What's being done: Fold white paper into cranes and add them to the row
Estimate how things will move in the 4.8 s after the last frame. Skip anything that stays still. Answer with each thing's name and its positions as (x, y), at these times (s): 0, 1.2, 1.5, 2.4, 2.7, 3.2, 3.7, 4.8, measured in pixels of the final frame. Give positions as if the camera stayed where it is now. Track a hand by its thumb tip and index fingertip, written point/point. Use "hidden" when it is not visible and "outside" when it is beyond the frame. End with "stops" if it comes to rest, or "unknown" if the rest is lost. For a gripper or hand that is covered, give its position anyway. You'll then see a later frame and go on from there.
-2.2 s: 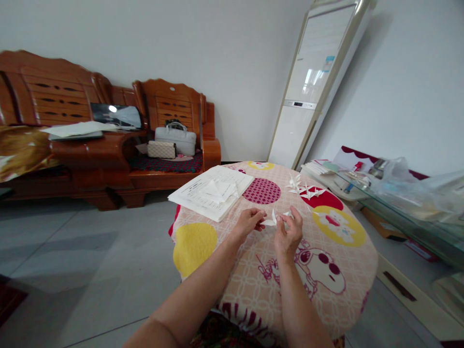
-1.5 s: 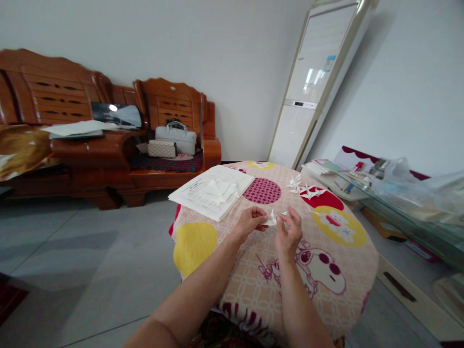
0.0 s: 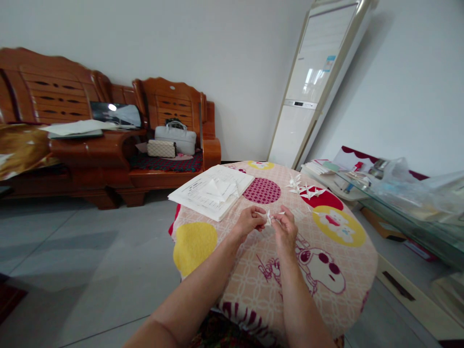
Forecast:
left hand: (267, 220)/(265, 214) (265, 221)/(266, 213) (268, 219)/(267, 215) (270, 216)/(265, 223) (270, 217)/(266, 224) (271, 221)/(265, 226) (268, 215)/(264, 221) unknown
right hand: (273, 219)/(271, 217) (277, 215)/(277, 225) (278, 215)/(278, 223) (277, 213)/(278, 227) stops

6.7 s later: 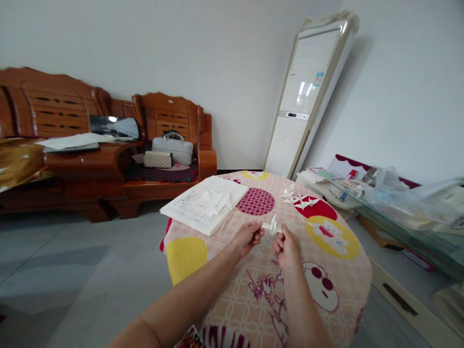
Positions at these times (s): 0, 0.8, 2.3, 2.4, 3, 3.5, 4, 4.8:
white paper crane: (273, 227) (266, 228) (316, 208) stops
left hand: (264, 223)/(261, 232) (255, 219)/(255, 221) (256, 223)/(256, 224) (256, 223)/(256, 224) (256, 224)/(256, 225) (257, 225)/(257, 226) (253, 222)/(252, 226) (216, 207)/(216, 203)
right hand: (283, 223)/(281, 239) (275, 233)/(273, 228) (320, 211)/(321, 211) (323, 211)/(323, 211) (321, 209)/(322, 210) (317, 215)/(316, 215) (268, 225)/(267, 230) (269, 227)/(267, 232)

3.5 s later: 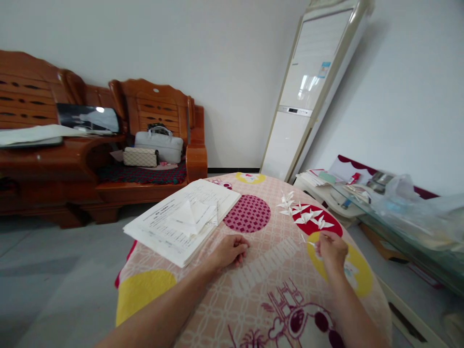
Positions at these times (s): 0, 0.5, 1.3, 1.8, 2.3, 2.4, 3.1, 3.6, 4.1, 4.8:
square white paper sheet: (192, 216) (192, 216) (192, 216) (195, 215) (189, 242) (191, 242) (254, 255) (255, 269) (252, 254) (246, 247)
left hand: (247, 249)/(249, 249) (243, 244)/(242, 250) (199, 223)/(200, 217) (201, 224)/(200, 215) (197, 221)/(197, 222) (194, 220)/(195, 222) (244, 240)/(238, 242) (247, 244)/(242, 248) (243, 236)/(238, 241) (237, 235)/(228, 241)
right hand: (322, 235)/(320, 232) (261, 247)/(261, 253) (263, 250)/(261, 256) (263, 251)/(261, 257) (263, 251)/(262, 258) (263, 252)/(263, 258) (276, 239)/(274, 227) (275, 241)/(274, 246) (279, 240)/(279, 243) (259, 265)/(256, 241)

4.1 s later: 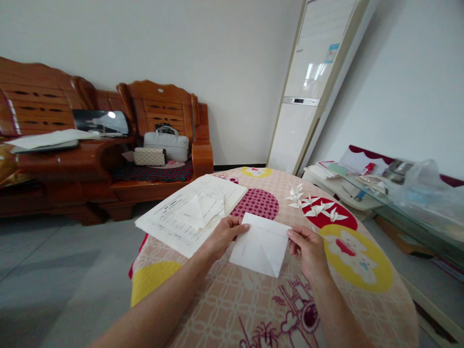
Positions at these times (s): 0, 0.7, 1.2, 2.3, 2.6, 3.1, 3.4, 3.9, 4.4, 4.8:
square white paper sheet: (261, 245) (255, 239) (253, 242) (254, 243) (254, 243) (254, 243) (254, 243) (254, 244) (250, 242) (250, 242)
left hand: (251, 227)/(246, 233) (244, 227)/(236, 233) (242, 237)/(252, 223) (241, 240)/(237, 243) (239, 240)/(236, 242) (240, 238)/(236, 241) (240, 238)/(236, 241) (241, 238)/(236, 240) (232, 243)/(234, 240) (228, 246)/(234, 241)
right hand: (289, 231)/(288, 234) (268, 257)/(264, 232) (271, 259)/(269, 270) (271, 249)/(264, 245) (271, 248)/(265, 243) (271, 247)/(264, 244) (271, 246)/(264, 244) (272, 246)/(263, 243) (269, 246)/(259, 242) (269, 246)/(260, 240)

